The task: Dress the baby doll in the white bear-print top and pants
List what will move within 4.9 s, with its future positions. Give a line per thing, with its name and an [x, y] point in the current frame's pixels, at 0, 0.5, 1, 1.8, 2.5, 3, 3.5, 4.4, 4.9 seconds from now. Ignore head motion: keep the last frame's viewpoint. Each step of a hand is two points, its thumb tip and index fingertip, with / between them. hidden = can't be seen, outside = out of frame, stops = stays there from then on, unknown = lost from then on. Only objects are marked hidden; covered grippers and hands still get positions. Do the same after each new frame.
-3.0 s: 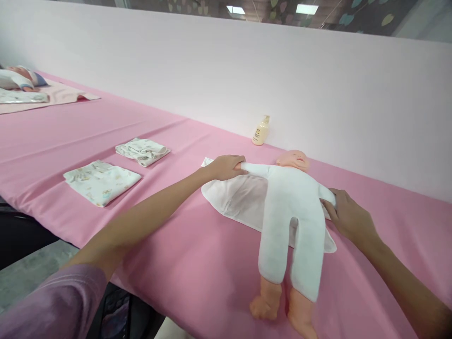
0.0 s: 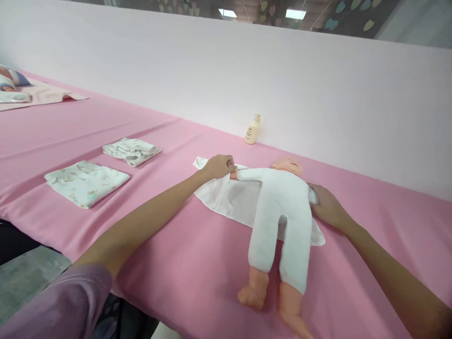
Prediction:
baby doll with white cloth body: [284, 200] [267, 191] [247, 187] [246, 190] [247, 201] [249, 205] [249, 204] [243, 176] [241, 171]
white long-sleeved baby top: [239, 200] [224, 191] [273, 215] [288, 222] [289, 221] [282, 219] [284, 215] [294, 214] [294, 214]
left hand: [236, 167]/[232, 167] [237, 161]/[235, 162] [240, 158]/[237, 160] [230, 154]/[235, 153] [289, 195]/[294, 185] [311, 195]/[293, 189] [301, 186]/[295, 181] [291, 192]/[286, 189] [287, 188]/[284, 177]
right hand: [300, 196]/[296, 191] [298, 188]/[295, 176] [270, 183]/[270, 172] [284, 207]/[287, 192] [324, 188]/[296, 196] [280, 195]/[289, 200] [292, 188]/[291, 190] [295, 188]/[301, 193] [290, 187]/[297, 193]

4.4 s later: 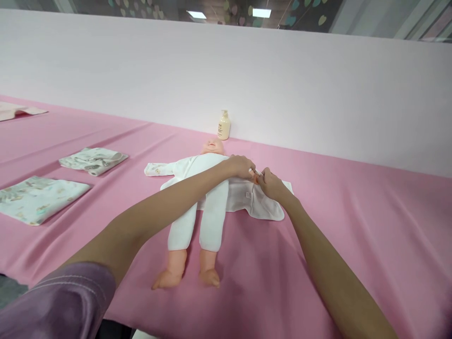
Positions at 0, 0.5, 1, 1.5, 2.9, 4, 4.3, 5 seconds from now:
baby doll with white cloth body: [208, 169] [207, 165] [212, 185] [214, 184] [211, 179] [212, 174] stops
white long-sleeved baby top: [247, 197] [245, 196] [245, 196] [243, 194] [242, 184] [241, 178] [241, 181] [244, 184]
left hand: [254, 179]/[251, 177] [251, 175]/[249, 165] [243, 180]/[246, 168] [245, 165]/[246, 166] [182, 172]/[181, 166] [185, 195]/[183, 197] [180, 200]/[183, 198] [182, 179]/[173, 181]
right hand: [260, 175]/[264, 178] [255, 174]/[261, 179] [252, 174]/[254, 177] [248, 171]/[250, 175] [250, 177]/[246, 171] [238, 207]/[233, 210] [241, 211]/[239, 208] [252, 200]/[263, 202]

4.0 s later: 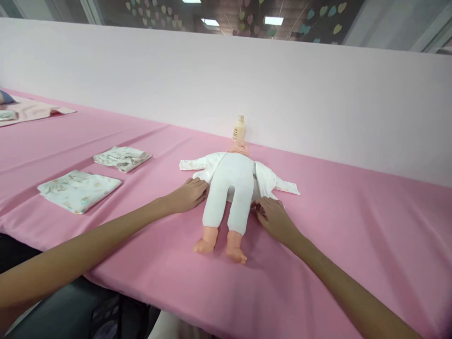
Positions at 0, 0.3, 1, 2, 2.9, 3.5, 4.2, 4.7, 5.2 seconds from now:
white long-sleeved baby top: [263, 182] [264, 185] [263, 187] [268, 189] [264, 187] [267, 188] [272, 187] [270, 190] [269, 189]
left hand: [208, 194]/[205, 196] [205, 199]/[206, 197] [203, 179]/[194, 181] [211, 156]/[208, 154] [210, 159]/[210, 157] [199, 182]/[195, 176] [195, 178]/[187, 171] [192, 168]/[186, 161] [195, 166]/[190, 163]
right hand: [258, 209]/[254, 212] [263, 213]/[260, 210] [271, 203]/[281, 206] [289, 172]/[290, 179] [271, 172]/[275, 173] [286, 201]/[290, 206] [291, 202]/[293, 191] [307, 190]/[309, 185] [288, 186]/[292, 187]

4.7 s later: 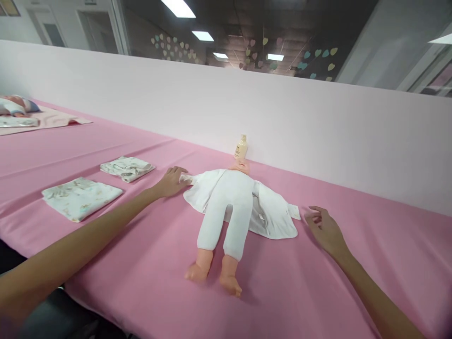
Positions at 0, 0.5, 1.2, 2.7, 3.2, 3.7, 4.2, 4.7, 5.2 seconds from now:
white bear-print baby pants: [81, 198] [81, 198] [81, 198] [81, 198] [85, 196] [12, 138] hidden hidden [278, 274]
left hand: [192, 182]/[188, 175] [196, 180]/[191, 177] [187, 172]/[182, 175] [172, 205]/[171, 204] [67, 195]/[43, 195] [44, 147]/[9, 136] unknown
right hand: [307, 212]/[309, 207] [288, 207]/[291, 208] [293, 208]/[298, 201] [263, 226]/[264, 233] unknown

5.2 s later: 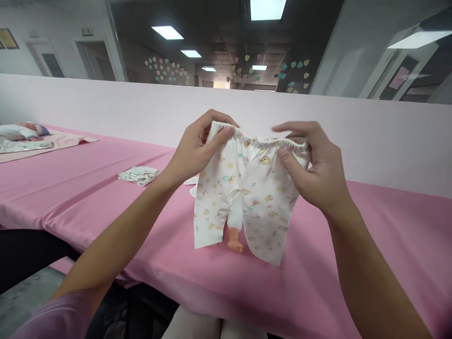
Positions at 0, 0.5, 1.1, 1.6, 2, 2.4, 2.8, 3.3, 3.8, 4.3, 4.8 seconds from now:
white bear-print baby pants: [246, 188] [241, 181] [238, 213] hidden [222, 271] [221, 260] [221, 260] [221, 261] [221, 254] [220, 241] [221, 229]
left hand: [237, 127]/[235, 130] [237, 149]/[227, 152] [249, 170]/[234, 161] [218, 176]/[206, 183] [209, 237]/[208, 238] [213, 233]/[212, 235] [208, 241]/[195, 247] [209, 235]/[197, 243] [214, 220]/[207, 231] [211, 205]/[209, 212] [216, 193]/[212, 201]
right hand: [281, 150]/[279, 136] [271, 164]/[277, 167] [254, 197]/[260, 184] [260, 185]/[264, 191] [229, 243]/[239, 249] [220, 238]/[222, 236] [215, 240]/[225, 251] [218, 230]/[224, 242] [221, 217]/[228, 231] [222, 205]/[229, 214] [224, 194]/[232, 203]

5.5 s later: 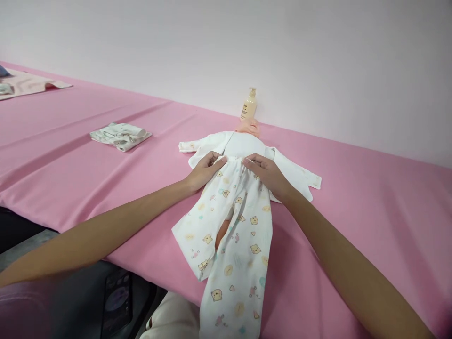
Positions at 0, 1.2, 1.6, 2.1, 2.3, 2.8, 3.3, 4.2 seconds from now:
white bear-print baby pants: [232, 221] [234, 218] [233, 213] [228, 220] [224, 252] [226, 254] [223, 287] hidden
left hand: [230, 157]/[222, 164] [207, 258]/[206, 253] [197, 270]/[198, 252] unknown
right hand: [243, 159]/[243, 165] [215, 252]/[219, 250] [207, 255]/[207, 251] [212, 263]/[211, 268] [237, 216]/[235, 202] [244, 205]/[253, 200] [228, 272]/[242, 253] unknown

